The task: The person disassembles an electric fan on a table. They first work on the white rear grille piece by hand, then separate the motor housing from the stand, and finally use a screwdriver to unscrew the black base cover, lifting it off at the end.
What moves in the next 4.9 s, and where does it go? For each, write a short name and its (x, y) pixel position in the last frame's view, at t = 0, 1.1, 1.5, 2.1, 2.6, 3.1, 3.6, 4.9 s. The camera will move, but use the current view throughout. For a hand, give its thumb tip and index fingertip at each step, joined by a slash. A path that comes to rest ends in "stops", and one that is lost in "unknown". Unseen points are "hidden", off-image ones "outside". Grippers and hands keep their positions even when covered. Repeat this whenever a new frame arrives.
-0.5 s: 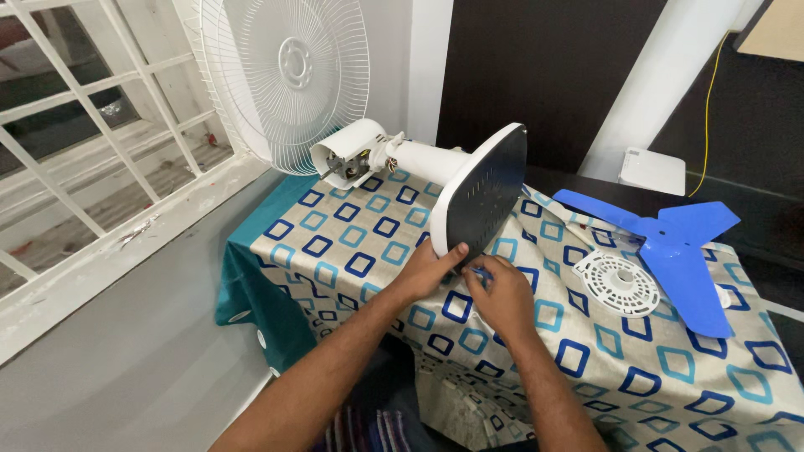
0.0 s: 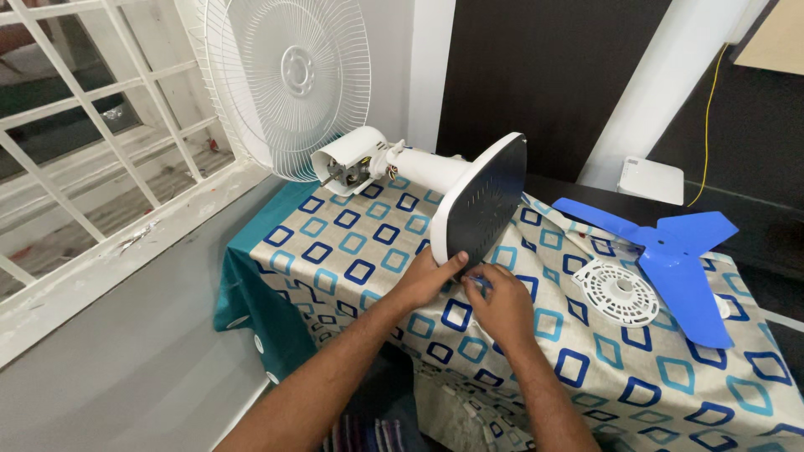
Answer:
small blue-handled screwdriver: (479, 282) (481, 283) (486, 281) (525, 278) hidden hidden hidden hidden
left hand: (465, 254)/(466, 259) (465, 252)/(467, 258) (465, 253)/(465, 257) (465, 256)/(460, 250) (467, 263)/(459, 257) (469, 265)/(461, 264) (467, 265)/(460, 261) (453, 266)/(443, 235)
right hand: (464, 281)/(470, 275) (464, 280)/(470, 274) (471, 280)/(475, 272) (511, 280)/(513, 274) (506, 286)/(496, 273) (523, 291)/(513, 278) (548, 267)/(546, 254) (542, 246)/(539, 243)

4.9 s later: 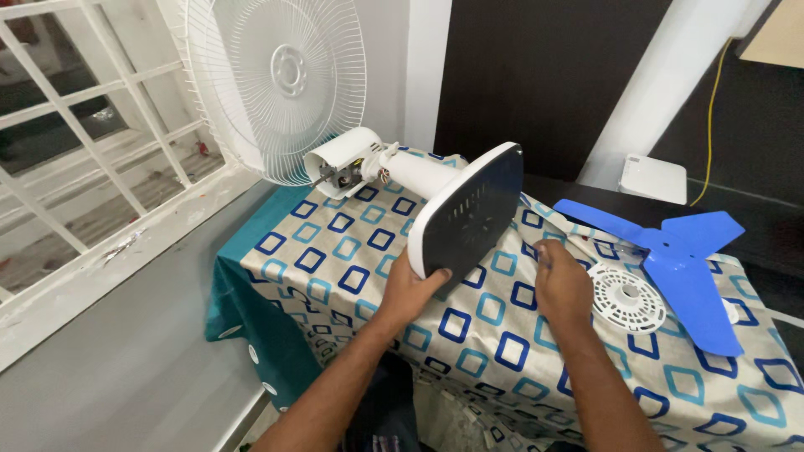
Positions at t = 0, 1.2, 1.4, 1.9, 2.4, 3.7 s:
white fan body with black base: (438, 191) (451, 218) (455, 218) (484, 220) (494, 210) (436, 203)
left hand: (450, 271)/(440, 238) (435, 323)/(433, 283) (440, 324)/(438, 289) (465, 326)/(466, 275) (466, 306)/(471, 267) (402, 257)/(395, 232)
right hand: (543, 250)/(540, 247) (554, 242)/(539, 239) (558, 236)/(537, 227) (590, 215)/(570, 202) (603, 221)/(580, 207) (520, 246)/(526, 256)

